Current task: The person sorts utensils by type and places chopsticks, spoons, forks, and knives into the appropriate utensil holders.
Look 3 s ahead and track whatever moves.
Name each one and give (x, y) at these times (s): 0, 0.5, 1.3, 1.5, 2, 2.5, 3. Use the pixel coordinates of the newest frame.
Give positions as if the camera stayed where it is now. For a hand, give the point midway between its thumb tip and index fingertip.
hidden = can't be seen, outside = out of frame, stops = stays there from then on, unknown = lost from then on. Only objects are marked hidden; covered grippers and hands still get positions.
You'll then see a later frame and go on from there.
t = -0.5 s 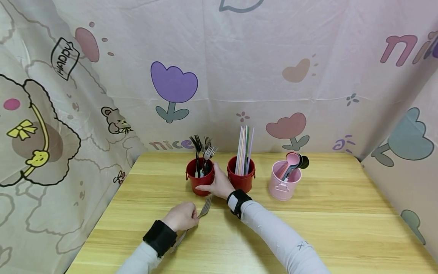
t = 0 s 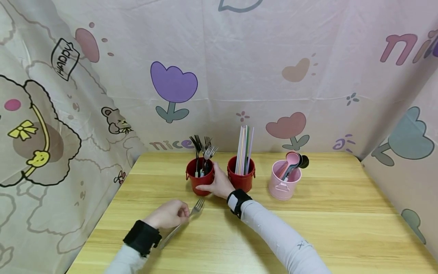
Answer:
silver metal fork: (181, 224) (179, 205) (179, 153) (182, 144) (195, 145) (198, 150) hidden
left hand: (183, 223) (177, 204) (175, 154) (178, 145) (190, 145) (194, 151) (188, 161)

